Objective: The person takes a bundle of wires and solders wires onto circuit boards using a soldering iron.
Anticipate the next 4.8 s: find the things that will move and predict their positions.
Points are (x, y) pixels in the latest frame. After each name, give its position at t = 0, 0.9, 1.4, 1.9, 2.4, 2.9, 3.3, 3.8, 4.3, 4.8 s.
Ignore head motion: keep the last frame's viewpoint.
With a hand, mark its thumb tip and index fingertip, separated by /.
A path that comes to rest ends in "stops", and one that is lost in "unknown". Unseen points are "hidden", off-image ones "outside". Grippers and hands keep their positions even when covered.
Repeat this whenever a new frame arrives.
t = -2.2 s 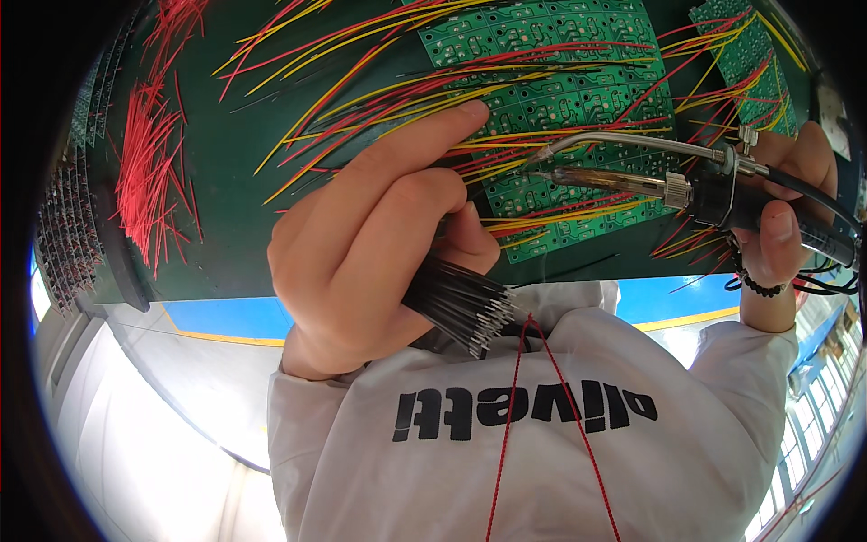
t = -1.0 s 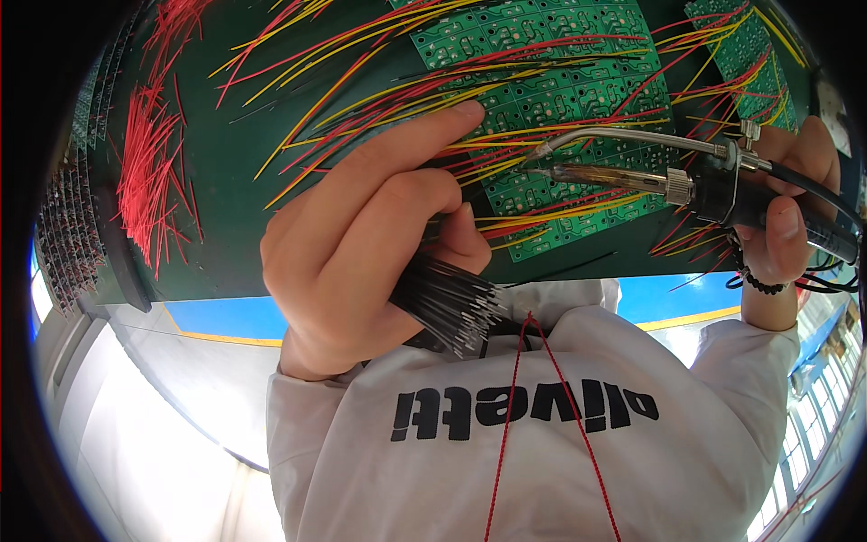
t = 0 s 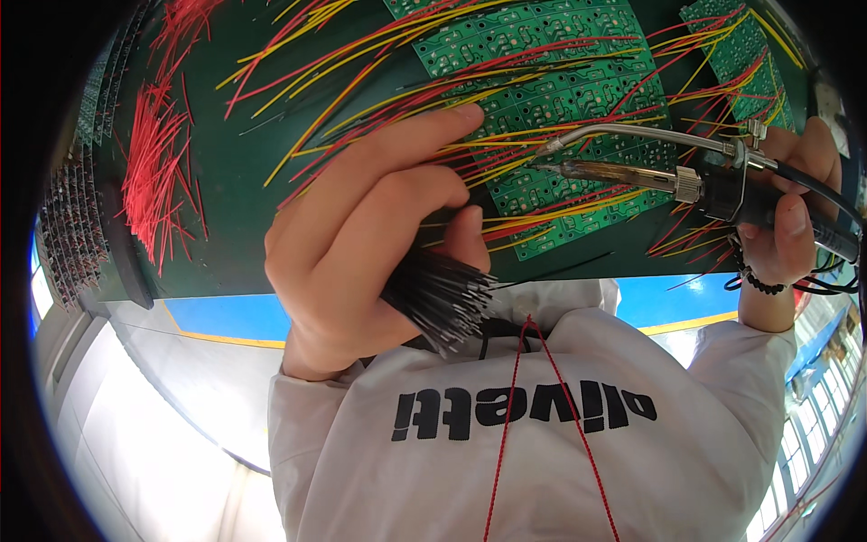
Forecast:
bundle of black wires: (438, 297) (200, 420) (297, 415) (282, 472) (449, 331) (472, 281) (476, 274) stops
soldering iron with solder feed tube: (727, 192) (747, 169) (753, 169) (749, 183) (752, 187) (746, 198) (731, 190) (731, 188) (738, 192) (731, 186)
left hand: (458, 197)/(437, 193) (194, 416)/(176, 355) (363, 359)/(325, 285) (284, 447)/(270, 386) (491, 195)/(485, 182) (511, 170)/(505, 160) (502, 169)/(502, 164) (502, 175)/(504, 160) (502, 178)/(501, 160) unknown
right hand: (791, 213)/(790, 178) (811, 198)/(797, 146) (817, 186)/(799, 153) (815, 201)/(797, 175) (819, 200)/(799, 169) (807, 212)/(795, 181) (786, 208)/(785, 184) (786, 202)/(786, 178) (793, 207)/(790, 182) (791, 195)/(790, 172)

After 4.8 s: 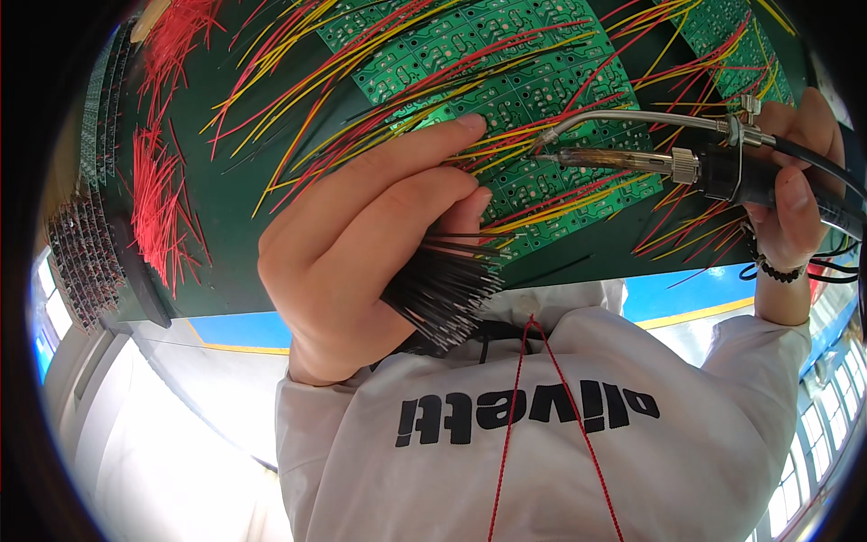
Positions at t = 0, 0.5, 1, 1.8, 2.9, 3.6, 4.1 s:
bundle of black wires: (439, 290) (437, 289) (440, 288) hidden (282, 291) (329, 373) (433, 314)
soldering iron with solder feed tube: (725, 172) (724, 175) (752, 175) (725, 172) (741, 163) (773, 161) (756, 178)
green circuit board panel with red and yellow wires: (512, 122) (512, 122) (512, 122) (512, 122) (493, 118) (500, 115) (500, 115)
right hand: (792, 177)/(791, 150) (786, 196)/(783, 163) (814, 186)/(793, 147) (789, 185)/(789, 157) (824, 177)/(801, 144) (838, 221)/(833, 157) (825, 199)/(805, 166)

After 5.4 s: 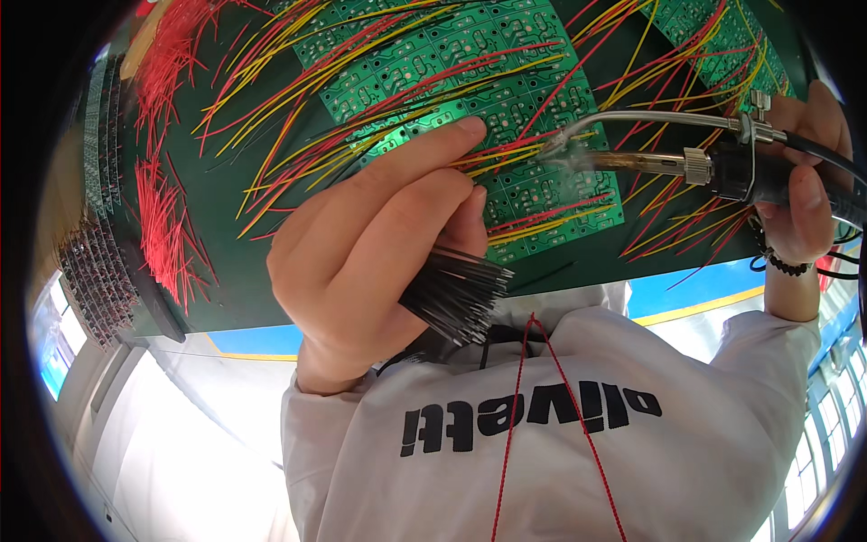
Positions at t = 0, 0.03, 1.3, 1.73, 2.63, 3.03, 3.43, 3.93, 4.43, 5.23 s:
bundle of black wires: (454, 294) (453, 294) hidden hidden (450, 300) (451, 295) (452, 295) (448, 293) (445, 292) (439, 278)
right hand: (800, 184)/(800, 150) (800, 184)/(799, 150) (793, 181)/(787, 151) (816, 170)/(803, 149) (810, 171)/(799, 142) (802, 181)/(784, 135) (821, 179)/(795, 139) (802, 169)/(778, 96) (818, 168)/(795, 112) (797, 185)/(792, 144)

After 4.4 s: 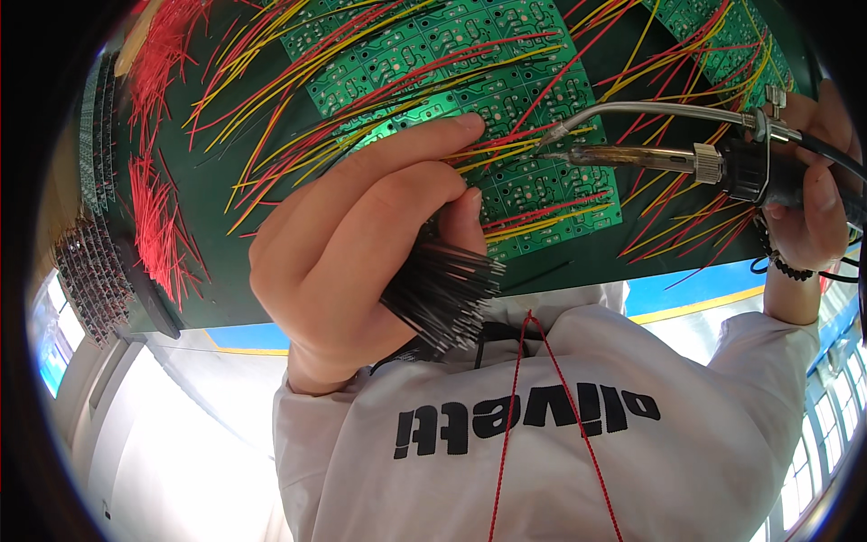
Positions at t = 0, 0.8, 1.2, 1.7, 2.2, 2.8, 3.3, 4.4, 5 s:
bundle of black wires: (439, 293) (433, 278) (439, 277) (440, 279) (440, 278) (243, 372) (393, 218) (379, 220) (355, 339)
soldering iron with solder feed tube: (748, 171) (735, 166) (727, 164) (753, 169) (739, 169) (753, 154) (759, 162) (752, 153) (749, 161)
left hand: (457, 173)/(446, 175) (462, 175)/(454, 163) (461, 175)/(454, 161) (463, 174)/(453, 165) (459, 168)/(448, 158) (247, 259)/(282, 201) (412, 164)/(415, 138) (341, 208)/(358, 162) (424, 190)/(413, 165)
right hand: (823, 172)/(801, 114) (803, 189)/(799, 146) (791, 181)/(788, 132) (816, 180)/(808, 146) (806, 179)/(805, 152) (830, 172)/(811, 110) (829, 186)/(812, 147) (819, 169)/(806, 133) (822, 179)/(811, 148)

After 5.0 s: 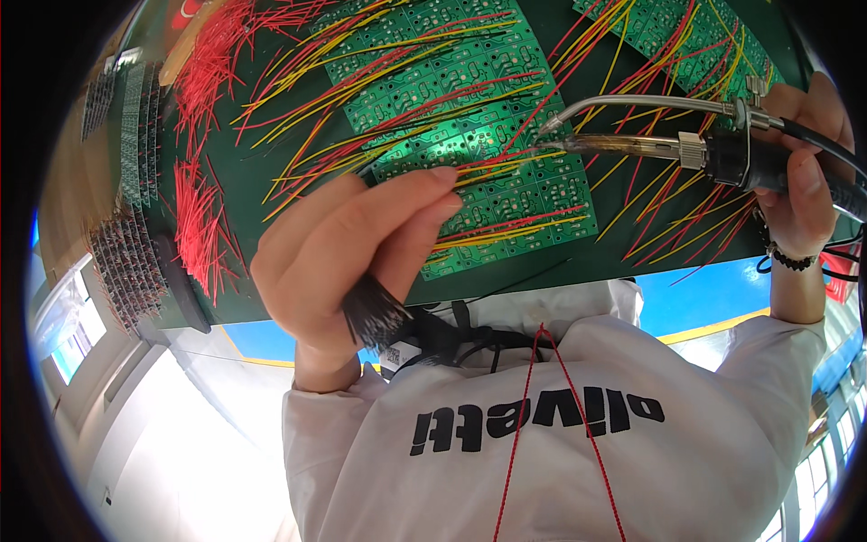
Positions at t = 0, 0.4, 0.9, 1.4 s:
bundle of black wires: (374, 310) (426, 278) (443, 283) (450, 283)
soldering iron with solder feed tube: (732, 157) (720, 177) stops
left hand: (435, 196)/(423, 174) (456, 183)/(455, 165) (462, 188)/(452, 178) (464, 186)/(454, 177)
right hand: (802, 160)/(792, 134) (785, 189)/(787, 153) stops

